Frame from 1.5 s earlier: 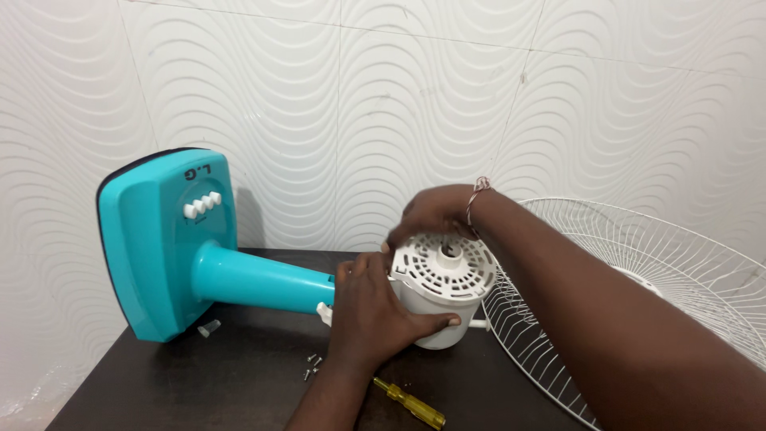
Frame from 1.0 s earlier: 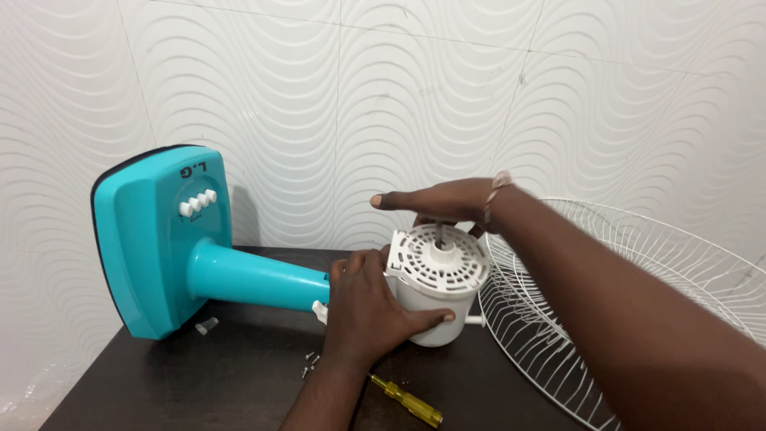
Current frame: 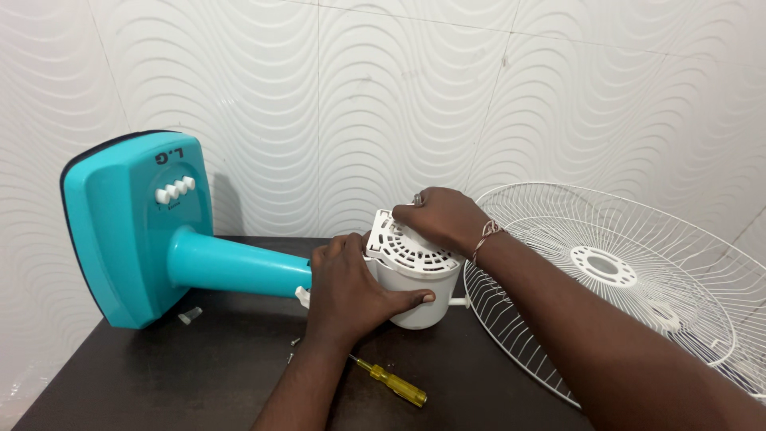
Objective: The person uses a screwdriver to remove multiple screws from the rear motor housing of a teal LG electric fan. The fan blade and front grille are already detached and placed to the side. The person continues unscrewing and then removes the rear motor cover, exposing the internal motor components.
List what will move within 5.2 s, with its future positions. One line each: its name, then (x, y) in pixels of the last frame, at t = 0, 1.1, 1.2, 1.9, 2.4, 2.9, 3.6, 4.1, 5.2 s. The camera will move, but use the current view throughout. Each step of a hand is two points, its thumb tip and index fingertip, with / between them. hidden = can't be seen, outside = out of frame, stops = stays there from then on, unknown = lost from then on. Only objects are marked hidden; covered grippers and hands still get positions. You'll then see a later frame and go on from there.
teal electric fan body with white motor housing: (247, 268) (251, 267) (251, 268) (251, 268) (252, 270) (252, 275) (256, 275) (262, 267) (264, 277)
round white slotted motor cover: (414, 245) (416, 244) (418, 245) (412, 246) (409, 242) (402, 243) (399, 254) (393, 261) (399, 274)
left hand: (429, 301)/(367, 241) (422, 307)/(370, 237) (423, 307)/(372, 233) (432, 310)/(371, 231) (429, 297)/(372, 236) (426, 296)/(366, 235) (428, 312)/(362, 234) (408, 328)/(348, 228) (439, 320)/(359, 229)
right hand: (400, 214)/(423, 224) (410, 257)/(440, 249) (415, 260)/(436, 253) (406, 264)/(433, 260) (403, 257)/(421, 251) (416, 259)/(437, 221) (404, 318)/(454, 239) (398, 319)/(447, 238) (403, 302)/(443, 245)

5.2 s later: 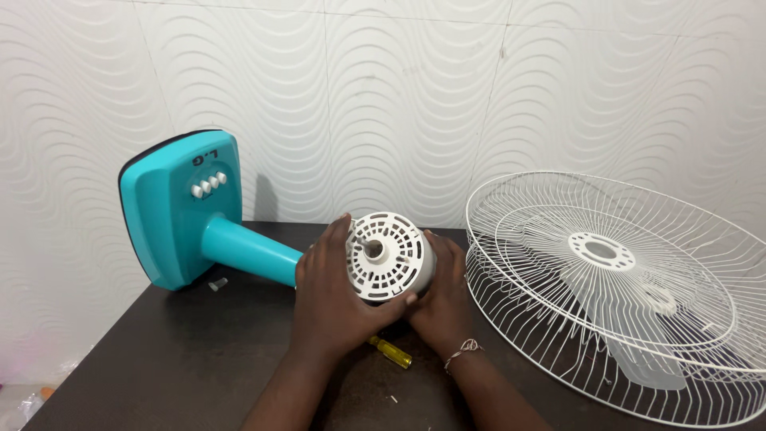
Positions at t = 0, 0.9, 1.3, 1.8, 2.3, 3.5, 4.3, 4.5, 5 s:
teal electric fan body with white motor housing: (263, 255) (266, 253) (265, 253) (265, 252) (277, 256) (269, 256) (271, 244) (277, 239) (280, 242)
round white slotted motor cover: (384, 256) (385, 243) (386, 243) (389, 251) (488, 237) (520, 274) stops
left hand: (414, 298)/(343, 215) (408, 281)/(367, 187) (408, 281)/(385, 213) (408, 299)/(393, 206) (530, 295)/(480, 187) (276, 266)/(250, 268) (283, 238)/(259, 248) (283, 244)/(265, 250) (317, 281)/(319, 266)
right hand: (393, 283)/(428, 231) (389, 297)/(430, 231) (391, 297)/(427, 231) (394, 296)/(430, 233) (398, 304)/(421, 249) (382, 302)/(422, 233) (379, 306)/(420, 234) (378, 305)/(419, 234) (378, 307)/(412, 237)

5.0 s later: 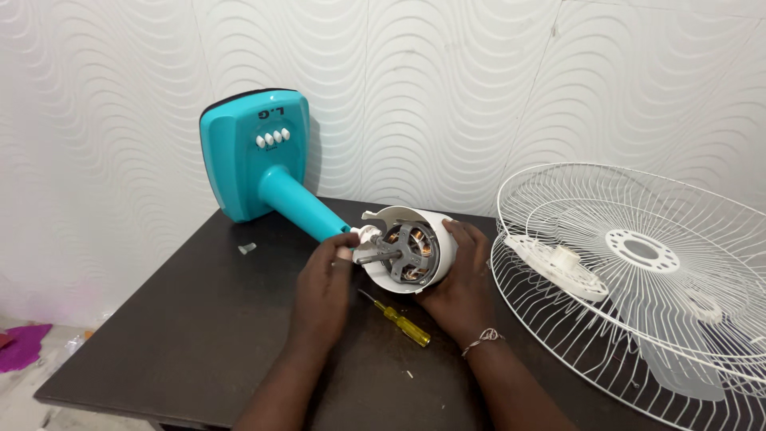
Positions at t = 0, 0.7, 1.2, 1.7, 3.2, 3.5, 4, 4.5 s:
yellow-handled screwdriver: (400, 322) (391, 349) hidden hidden (320, 342) (320, 342) hidden hidden
left hand: (349, 256)/(352, 242) (394, 371)/(378, 326) (328, 347)/(351, 315) (375, 318)/(346, 282) (415, 271)/(405, 240) (470, 288)/(443, 217) (458, 281)/(430, 214) (456, 282)/(429, 214)
right hand: (406, 289)/(447, 222) (407, 292)/(448, 224) (408, 296)/(448, 227) (413, 289)/(448, 226) (465, 313)/(454, 251) (466, 280)/(479, 251) (469, 276)/(468, 282) (463, 282)/(469, 286)

